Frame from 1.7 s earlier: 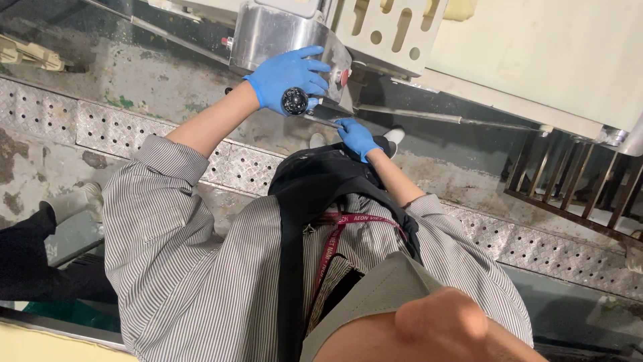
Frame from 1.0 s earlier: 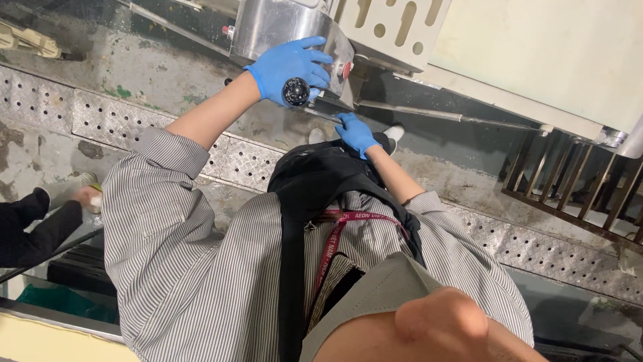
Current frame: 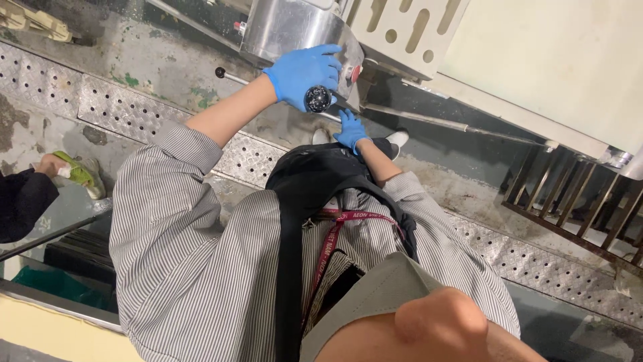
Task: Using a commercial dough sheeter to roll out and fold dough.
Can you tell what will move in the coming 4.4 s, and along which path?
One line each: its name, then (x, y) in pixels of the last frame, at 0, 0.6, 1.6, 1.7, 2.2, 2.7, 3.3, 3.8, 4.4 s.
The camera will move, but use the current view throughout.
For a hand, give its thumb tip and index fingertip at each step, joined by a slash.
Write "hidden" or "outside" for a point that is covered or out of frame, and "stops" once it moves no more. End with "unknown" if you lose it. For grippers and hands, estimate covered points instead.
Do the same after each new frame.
right hand: (333, 136)/(341, 108) (333, 134)/(339, 108) (334, 135)/(340, 109) (334, 135)/(340, 109) (336, 130)/(341, 120) (343, 126)/(342, 118) (338, 128)/(339, 119) stops

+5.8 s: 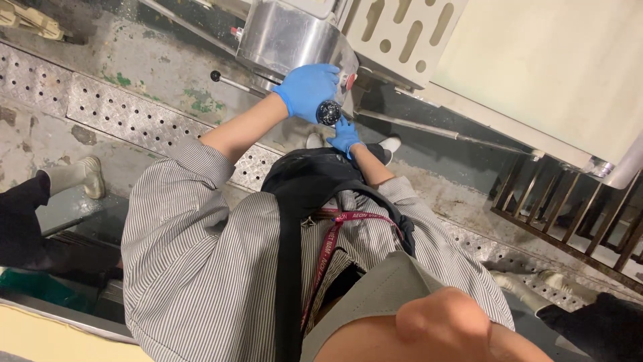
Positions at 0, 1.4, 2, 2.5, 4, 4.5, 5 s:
thickness lever with large black knob: (329, 113) (327, 114) (331, 116) (327, 125) (331, 126) (329, 124) (334, 118)
steel direction bar with small black ball ends: (278, 101) (278, 108) (278, 110) (279, 115) (292, 113) stops
left hand: (327, 115)/(326, 100) (324, 118)/(324, 108) (323, 121)/(323, 110) (317, 127)/(315, 121) (325, 133)/(323, 122) (323, 126)/(322, 115) (333, 118)/(330, 104)
right hand: (326, 139)/(335, 115) (328, 144)/(332, 121) (330, 145)/(328, 124) (337, 141)/(330, 136) unknown

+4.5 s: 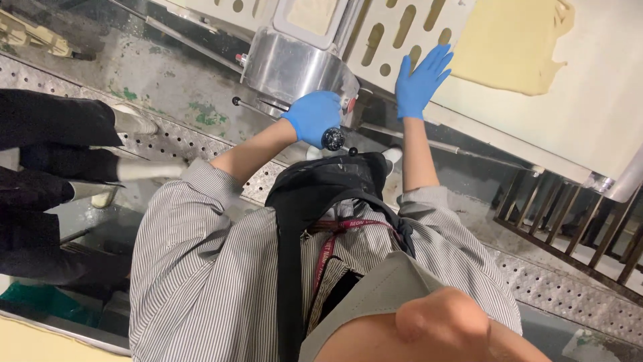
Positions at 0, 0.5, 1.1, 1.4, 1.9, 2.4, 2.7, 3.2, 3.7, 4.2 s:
thickness lever with large black knob: (333, 139) (338, 133) (338, 126) (339, 127) (337, 130) (334, 140) (316, 146) (212, 132) stops
steel direction bar with small black ball ends: (294, 126) (296, 122) (291, 122) (290, 123) (284, 126) (279, 125) (248, 130) stops
left hand: (326, 137)/(325, 127) (336, 130)/(333, 116) (340, 123)/(338, 107) (340, 122)/(338, 107) (343, 126)/(339, 107) (334, 134)/(336, 115) (310, 138)/(326, 129) (394, 103)/(398, 79) (387, 95)/(375, 64) (408, 113)/(400, 80)
right hand: (407, 55)/(443, 41) (347, 130)/(353, 124) (341, 137)/(348, 135) (341, 138)/(348, 134) (341, 140)/(348, 140) (344, 146)/(345, 140) (381, 124)/(382, 124) (470, 93)/(507, 77) (473, 65)/(519, 41) (463, 42)/(502, 8)

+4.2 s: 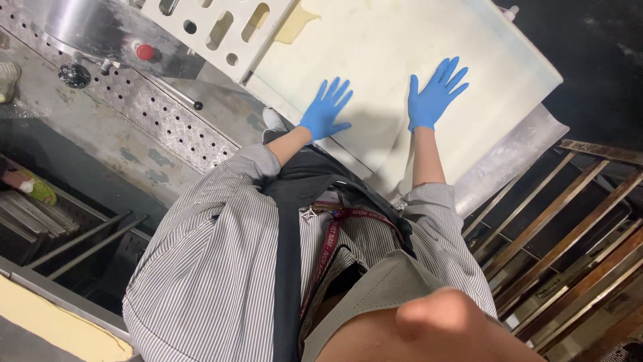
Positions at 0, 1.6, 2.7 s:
pale yellow dough sheet: (293, 23) (331, 18) (386, 75)
left hand: (348, 123)/(350, 88) outside (280, 30)/(274, 33)
right hand: (412, 75)/(450, 58) outside (374, 81)/(402, 62)

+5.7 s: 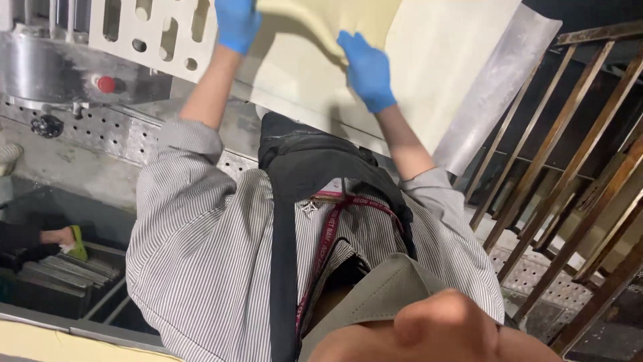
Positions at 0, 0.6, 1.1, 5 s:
pale yellow dough sheet: (337, 20) outside outside (416, 78)
thickness lever with large black knob: (47, 126) (47, 126) (47, 126) (59, 75)
right hand: (344, 60)/(342, 38) outside (347, 64)/(347, 45) (418, 58)/(442, 68)

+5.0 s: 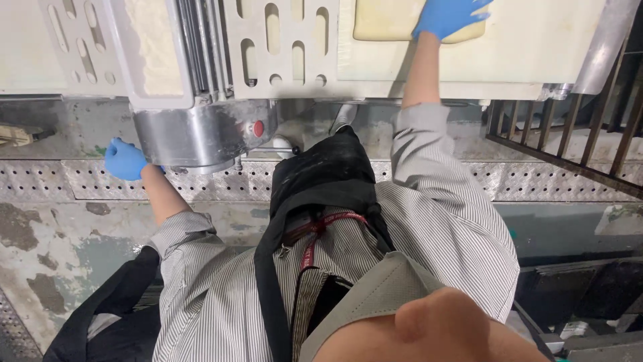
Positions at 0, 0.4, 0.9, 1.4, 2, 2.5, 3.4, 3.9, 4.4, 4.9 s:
pale yellow dough sheet: (410, 20) outside outside outside outside hidden hidden hidden hidden hidden
thickness lever with large black knob: (119, 154) (135, 119) (135, 119) (123, 101) (121, 86) (117, 90) (98, 97) (85, 116) (80, 111) (104, 120)
steel direction bar with small black ball ends: (231, 152) (231, 152) (251, 112) (252, 107) (239, 100) (238, 104) (232, 98) (236, 102) (236, 100) (247, 100)
left hand: (114, 137)/(124, 141) (159, 116)/(162, 107) (240, 117)/(218, 89) (132, 68)/(152, 65) (136, 49)/(149, 64) (131, 53)/(145, 65) (99, 61)/(117, 81) (108, 68)/(129, 96) (105, 61)/(128, 89) (155, 66)/(172, 90)
right hand: outside (388, 6)/outside (388, 2)/(381, 0) (399, 7)/(389, 3) (307, 102)/(311, 102) (300, 106)/(306, 104) (296, 123)/(299, 87) (297, 123)/(300, 89) (296, 120)/(299, 91) (302, 109)/(307, 102)

